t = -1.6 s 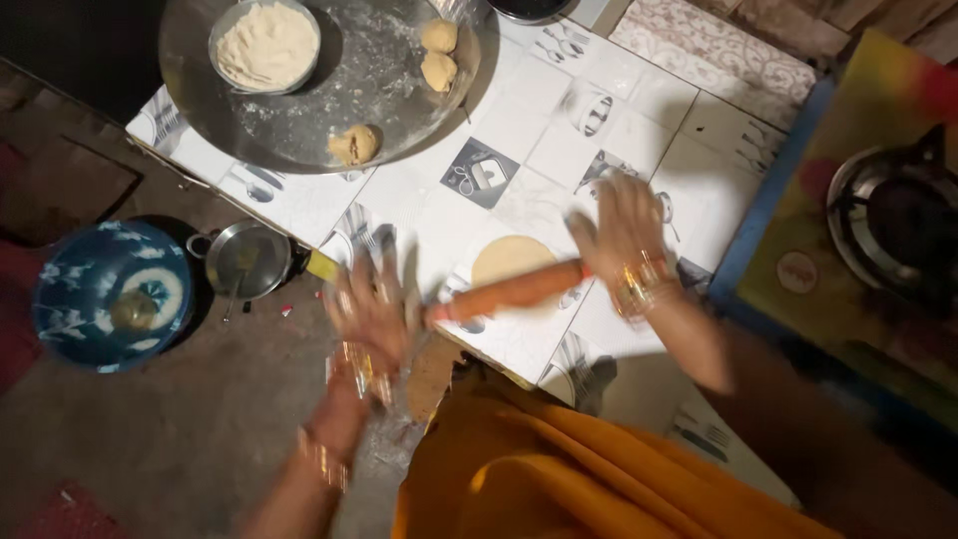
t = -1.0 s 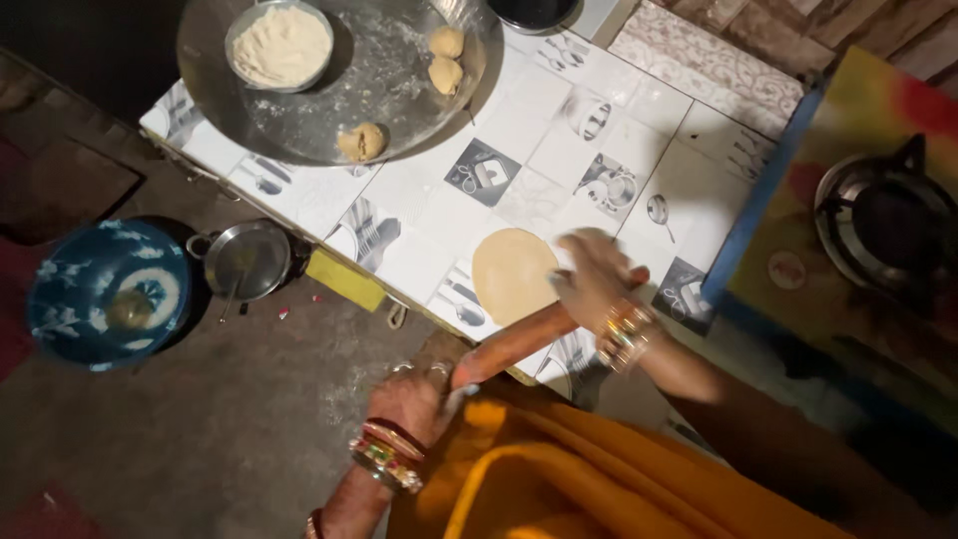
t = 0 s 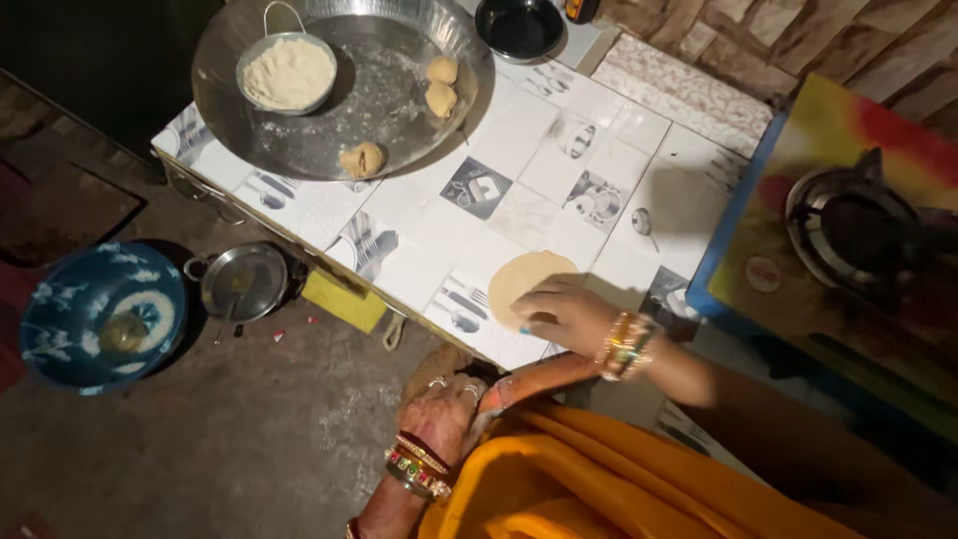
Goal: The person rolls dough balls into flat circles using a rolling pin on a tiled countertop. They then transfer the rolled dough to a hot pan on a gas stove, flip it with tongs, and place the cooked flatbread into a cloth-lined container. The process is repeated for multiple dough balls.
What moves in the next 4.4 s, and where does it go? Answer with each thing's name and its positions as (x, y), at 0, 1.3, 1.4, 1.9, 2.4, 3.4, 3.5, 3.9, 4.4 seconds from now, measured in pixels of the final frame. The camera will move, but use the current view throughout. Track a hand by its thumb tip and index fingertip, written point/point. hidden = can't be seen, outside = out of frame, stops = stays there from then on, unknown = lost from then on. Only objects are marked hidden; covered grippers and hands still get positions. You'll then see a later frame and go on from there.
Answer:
wooden rolling pin: (557, 371) (540, 345) (551, 357) (512, 343) (440, 365) (444, 312) (445, 314) (451, 316) (452, 319)
raw rolled dough circle: (531, 289) (531, 291) (531, 294) (518, 287) (479, 277) (502, 283) (502, 286) (497, 281) (490, 271)
left hand: (488, 414)/(479, 388) (462, 377)/(451, 341) (467, 384)/(457, 355) (434, 354)/(434, 322) (371, 325)/(380, 305) (381, 298)/(382, 273) (382, 299)/(381, 273) (386, 300)/(386, 274) (391, 304)/(393, 277)
right hand: (539, 322)/(525, 309) (589, 308)/(596, 278) (564, 305)/(565, 277) (530, 275)/(537, 261) (506, 332)/(505, 306) (521, 265)/(533, 261) (518, 262)/(532, 264) (512, 264)/(524, 261) (494, 284)/(512, 261)

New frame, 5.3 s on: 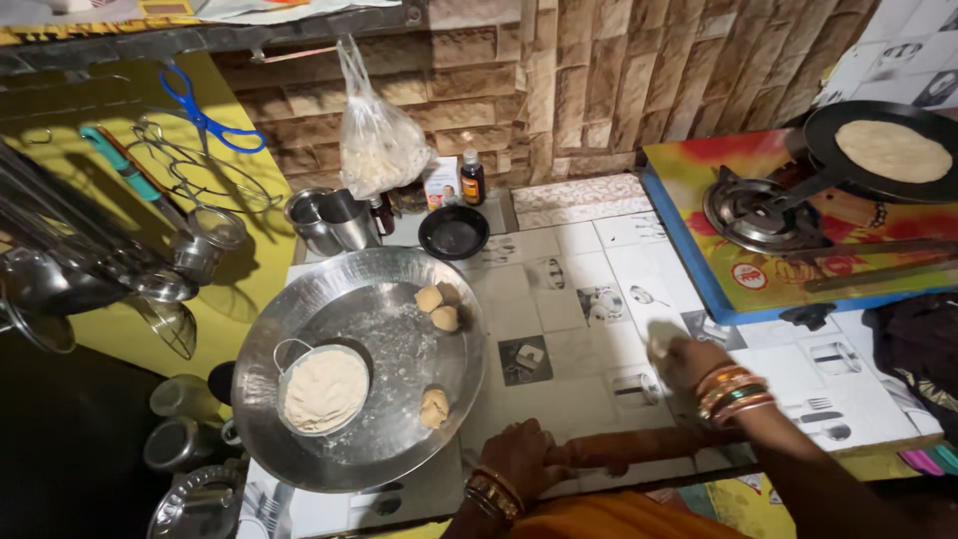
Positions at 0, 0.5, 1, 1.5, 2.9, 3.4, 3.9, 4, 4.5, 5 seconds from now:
wooden rolling pin: (635, 446) (626, 445) (638, 451) (638, 464) (631, 492) (629, 490) (627, 493) (628, 490) (627, 487) (616, 474)
raw rolled dough circle: (659, 353) (596, 305) (570, 373) (575, 379) (561, 404) (580, 407) (577, 406) (571, 393) (591, 391) (588, 386)
left hand: (569, 475)/(544, 457) (564, 478)/(539, 456) (565, 472)/(549, 460) (572, 487)/(560, 471) (543, 493)/(531, 493) (562, 517)/(535, 496) (560, 514)/(535, 488) (561, 510)/(534, 489) (562, 500)/(530, 479) (554, 498)/(535, 487)
right hand: (657, 366)/(663, 352) (596, 314)/(598, 308) (605, 369)/(597, 363) (582, 355)/(585, 341) (604, 384)/(595, 383) (592, 382)/(590, 353) (578, 376)/(581, 367) (580, 379)/(580, 369) (617, 380)/(615, 361) (606, 394)/(604, 380)

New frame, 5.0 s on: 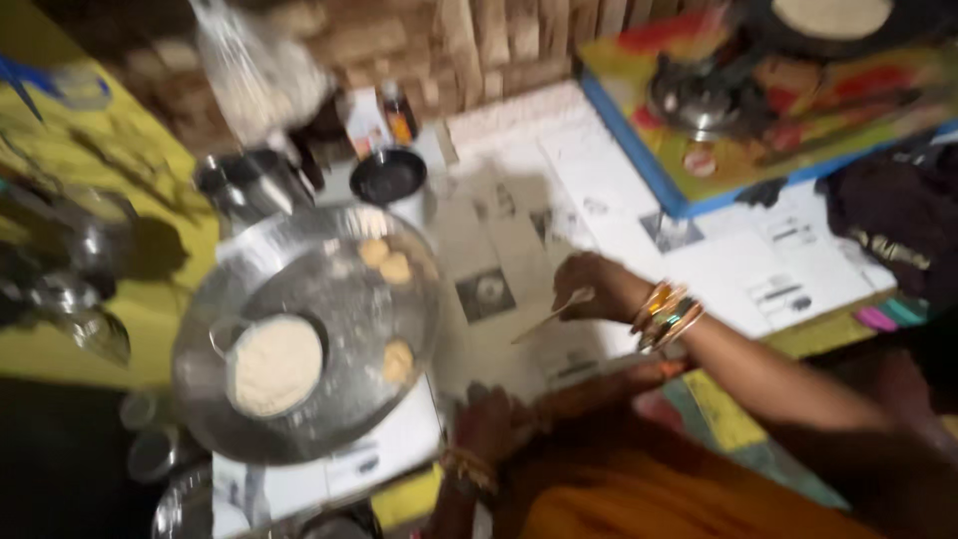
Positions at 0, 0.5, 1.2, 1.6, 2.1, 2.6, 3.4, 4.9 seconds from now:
wooden rolling pin: (591, 394) (591, 359) (548, 306) (568, 335) (571, 340) (641, 355) (640, 350) (610, 358)
raw rolled dough circle: (551, 316) (597, 327) stops
left hand: (535, 428)/(515, 421) (543, 418)/(524, 411) (523, 388)/(504, 396) (524, 408)/(508, 416) (513, 401)/(479, 408) (660, 438)/(630, 450) (652, 426)/(609, 425) (614, 443)/(569, 447)
right hand: (570, 320)/(567, 307) (652, 304)/(641, 295) (541, 231)/(535, 189) (532, 256)/(523, 219) (541, 261)/(528, 234) (613, 314)/(587, 287) (627, 282)/(620, 274) (598, 291)/(575, 270)

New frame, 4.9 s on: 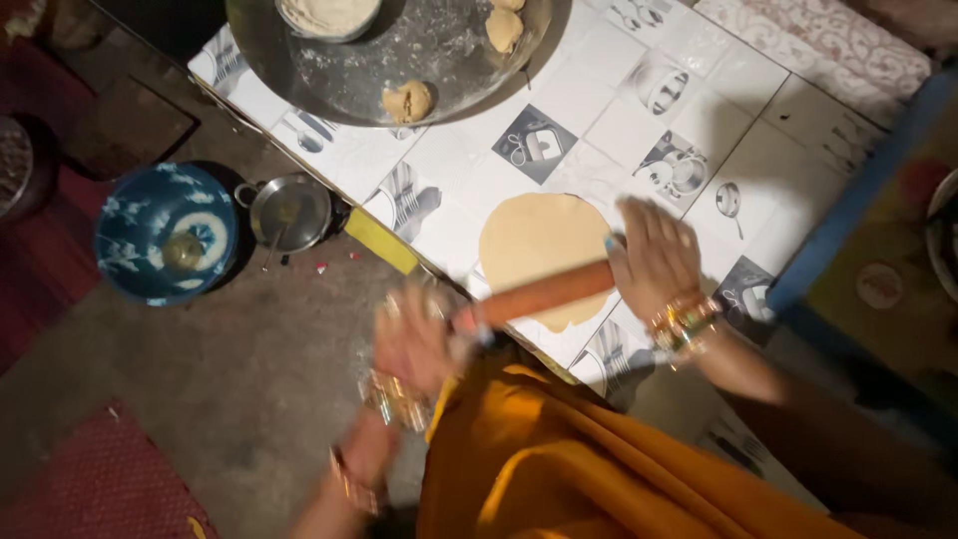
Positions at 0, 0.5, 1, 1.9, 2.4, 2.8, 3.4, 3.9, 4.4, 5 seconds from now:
wooden rolling pin: (545, 293) (586, 381) (595, 375) (570, 290) (558, 270) (590, 372) (608, 369) (587, 210) (632, 289) (549, 256)
raw rolled dough circle: (546, 258) (541, 272) (552, 261) (565, 235) (565, 235) (561, 249) (600, 246) stops
left hand: (464, 337)/(437, 299) (504, 407)/(492, 381) (508, 409)/(498, 375) (511, 335)/(483, 289) (476, 289)/(460, 244) (531, 399)/(505, 379) (529, 407)/(510, 379) (499, 161)/(480, 138) (561, 286)/(534, 228) (488, 253)/(489, 237)
right hand: (615, 241)/(627, 201) (540, 230)/(542, 214) (623, 267)/(618, 247) (677, 270)/(687, 234) (631, 213)/(645, 170) (556, 205)/(553, 174) (679, 275)/(691, 246) (679, 131)/(707, 109) (714, 246)/(743, 213) (749, 247)/(783, 229)

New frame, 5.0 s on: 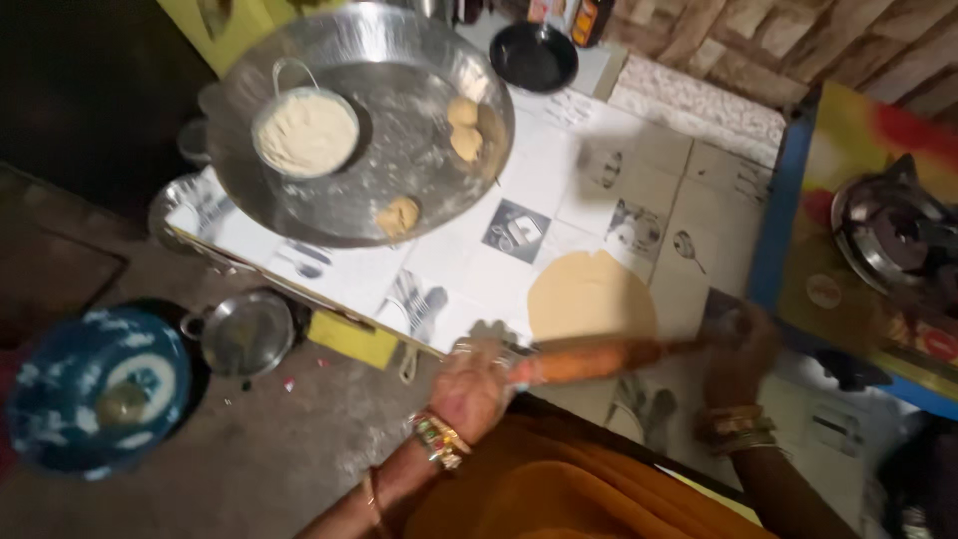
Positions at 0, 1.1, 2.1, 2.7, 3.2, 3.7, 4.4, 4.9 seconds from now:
wooden rolling pin: (591, 359) (382, 149) stops
raw rolled dough circle: (590, 307) (510, 422) outside outside outside outside outside outside
black flat pan with handle: hidden outside outside outside outside outside outside (935, 243)
left hand: (500, 362)/(498, 346) (557, 395)/(594, 398) outside outside outside outside (918, 315)/(872, 290) (863, 322)/(827, 290)
right hand: (717, 317)/(737, 298) (626, 438)/(639, 401) outside outside outside outside outside outside

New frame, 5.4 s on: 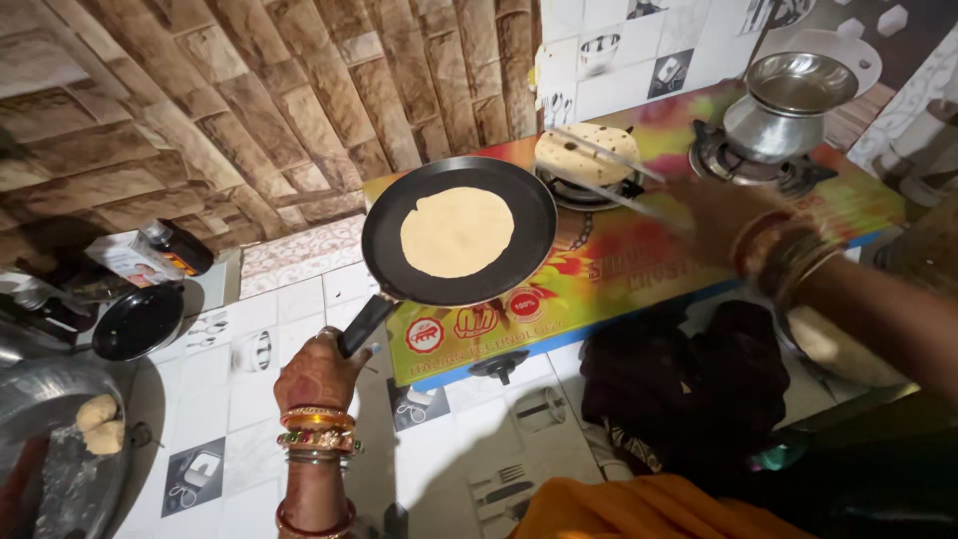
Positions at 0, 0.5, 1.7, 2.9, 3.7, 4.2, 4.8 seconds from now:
cooked spotted flatbread: (587, 154) (587, 154) (585, 156) (587, 152) (587, 155) (583, 101) (577, 149)
metal tongs: (659, 192) (613, 216) (696, 190) (694, 221) (629, 215) (658, 174) (727, 187)
left hand: (371, 351)/(340, 348) (368, 351)/(341, 345) (373, 347)/(347, 334) (374, 349)/(347, 330) (375, 353)/(353, 340) stops
right hand: (656, 220)/(666, 185) (635, 218)/(622, 195) (708, 213)/(717, 195) (695, 222)/(681, 216) (622, 212)/(618, 228) (649, 189)/(653, 180) (712, 210)/(710, 209)

